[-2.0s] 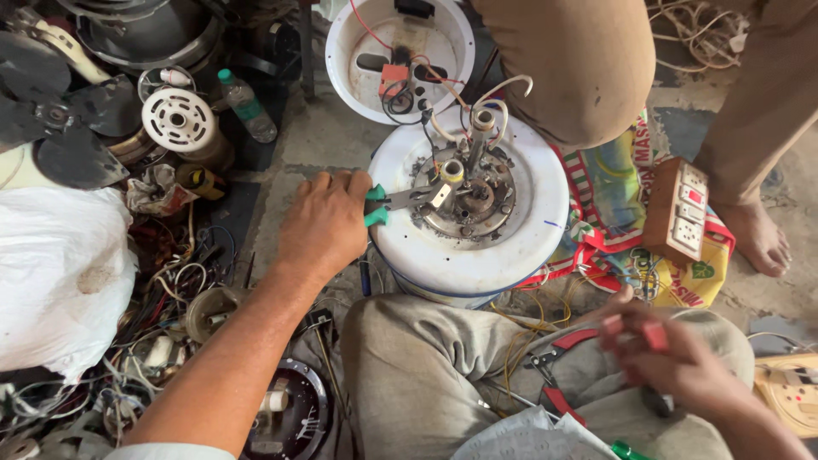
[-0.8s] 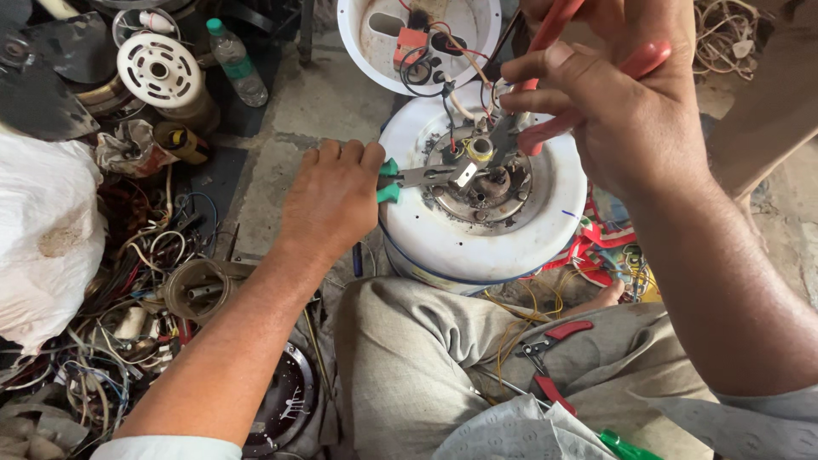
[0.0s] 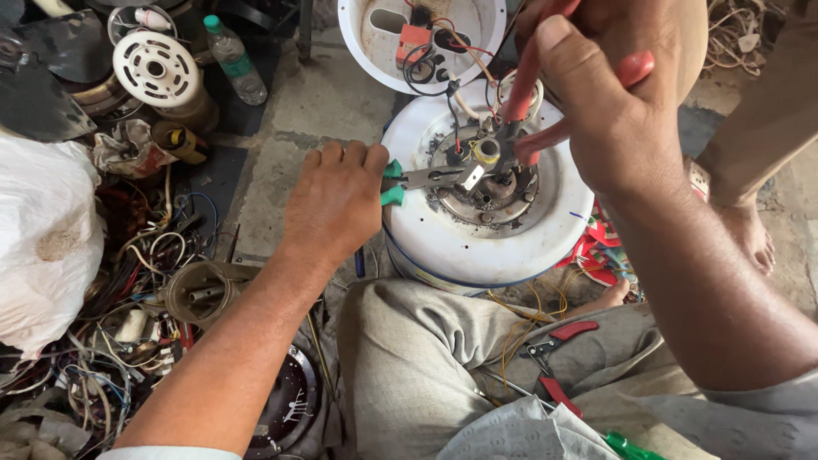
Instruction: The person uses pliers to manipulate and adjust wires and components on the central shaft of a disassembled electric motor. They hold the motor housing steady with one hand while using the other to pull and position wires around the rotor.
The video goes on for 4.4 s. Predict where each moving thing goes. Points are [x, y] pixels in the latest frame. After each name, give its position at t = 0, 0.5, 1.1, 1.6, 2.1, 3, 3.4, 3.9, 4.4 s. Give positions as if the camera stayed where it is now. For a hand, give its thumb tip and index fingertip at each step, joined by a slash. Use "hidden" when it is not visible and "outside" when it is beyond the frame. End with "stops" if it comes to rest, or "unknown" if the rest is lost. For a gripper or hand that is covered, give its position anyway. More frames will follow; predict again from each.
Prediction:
large red-handled pliers: [530, 115] [534, 118] [558, 106] [541, 111] [536, 109] [525, 120] [544, 96] [547, 110] [522, 122]
right hand: [559, 43]/[557, 27] [587, 81]/[562, 65] [662, 41]/outside [617, 53]/[607, 0] [595, 72]/outside [592, 75]/outside [634, 33]/[594, 7] [642, 53]/outside [596, 98]/[546, 27]

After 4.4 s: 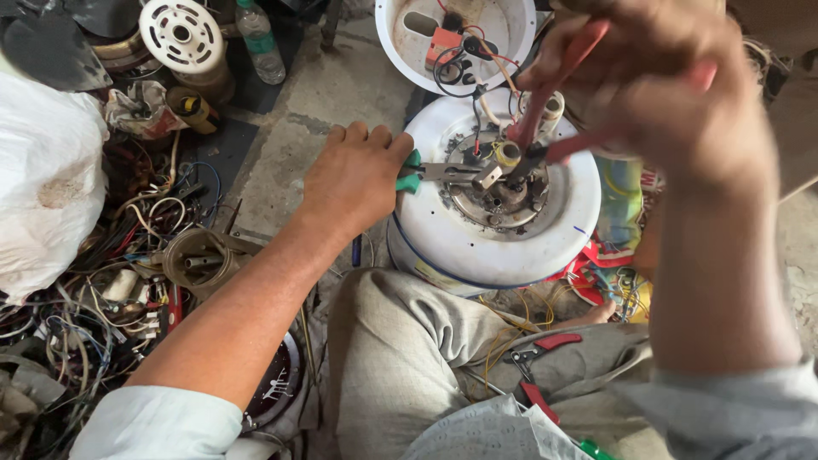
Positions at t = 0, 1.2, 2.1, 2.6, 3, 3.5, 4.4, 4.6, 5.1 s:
large red-handled pliers: [552, 121] [467, 396] [467, 396] [476, 403] [457, 395] [685, 221] [582, 96] [579, 95] [573, 82]
right hand: [626, 104]/[590, 31] [510, 179]/[520, 165] [504, 173]/[518, 166] [493, 421]/[473, 373] [461, 414]/[443, 368] [784, 173]/[762, 141] [630, 48]/outside [609, 48]/outside [631, 60]/outside

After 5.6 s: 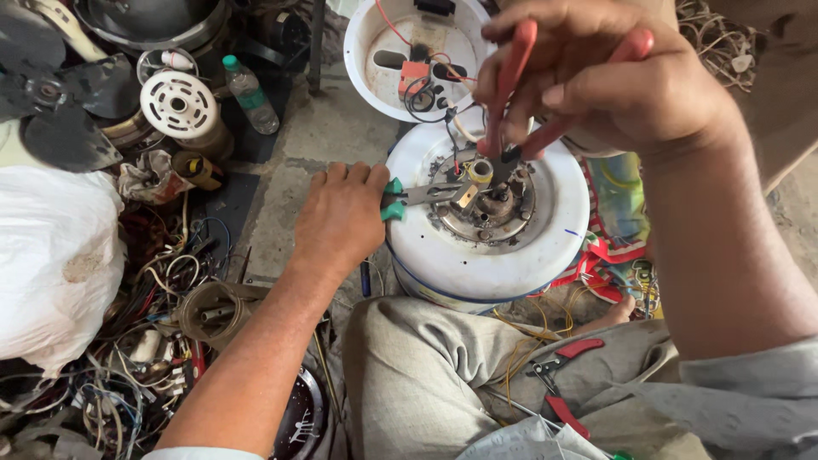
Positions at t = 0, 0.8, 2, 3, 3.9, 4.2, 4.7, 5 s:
large red-handled pliers: [520, 125] [546, 125] [521, 133] [525, 128] [527, 125] [528, 134] [526, 120] [527, 136]
right hand: [567, 105]/[490, 33] [628, 62]/[600, 1] [542, 93]/[553, 18] [555, 77]/[514, 32] [554, 85]/[494, 50] [544, 72]/outside [580, 88]/[525, 24] [575, 93]/[540, 70]

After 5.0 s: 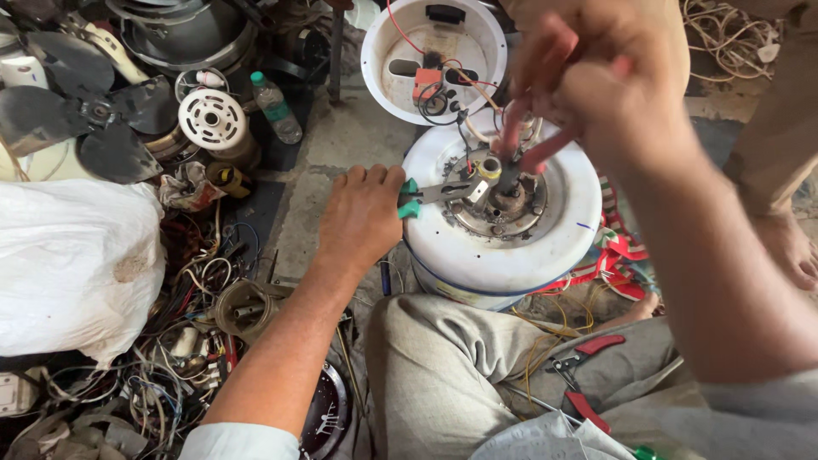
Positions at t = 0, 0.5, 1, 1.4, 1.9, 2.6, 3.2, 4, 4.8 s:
large red-handled pliers: [527, 134] [550, 116] [541, 128] [537, 132] [539, 117] [536, 131] [534, 128] [535, 133] [531, 134]
right hand: [572, 94]/[538, 74] [616, 85]/[597, 1] [592, 92]/[591, 1] [586, 101]/outside [614, 83]/[578, 10] [573, 85]/outside [583, 82]/outside [584, 82]/[586, 5] [577, 70]/[564, 22]

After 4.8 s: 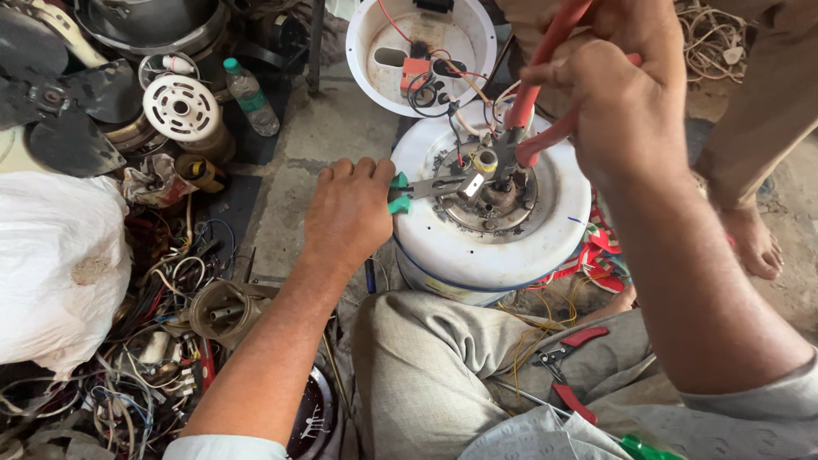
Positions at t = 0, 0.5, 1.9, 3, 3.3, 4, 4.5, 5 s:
large red-handled pliers: [532, 121] [531, 118] [525, 122] [616, 124] [585, 147] [546, 121] [537, 124] [532, 127]
right hand: [581, 55]/[570, 3] [583, 72]/[540, 16] [571, 79]/[548, 18] [743, 30]/[734, 18] [628, 101]/[628, 16] [592, 83]/[588, 12] [569, 79]/[556, 26] [556, 89]/[560, 0]

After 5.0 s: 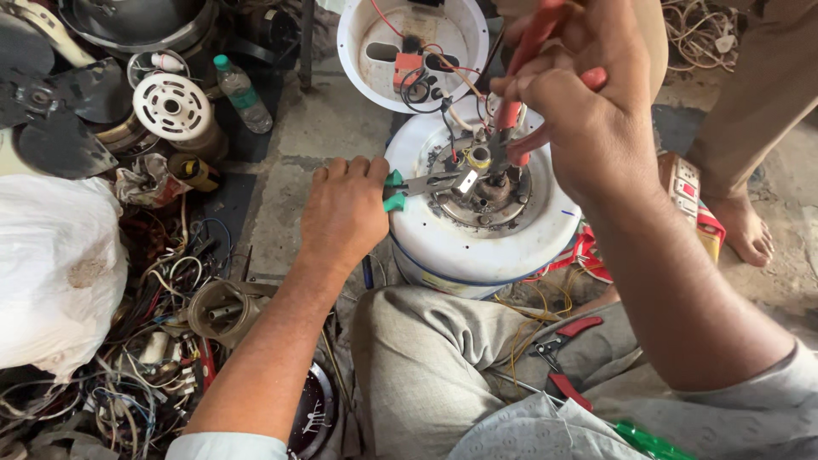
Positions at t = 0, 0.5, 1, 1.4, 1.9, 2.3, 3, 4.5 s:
right hand: [542, 83]/outside [571, 60]/[542, 2] [574, 65]/[548, 1] [560, 74]/[499, 38] [549, 68]/[521, 29] [542, 75]/[501, 19] [549, 72]/[508, 42] [559, 58]/[540, 34]

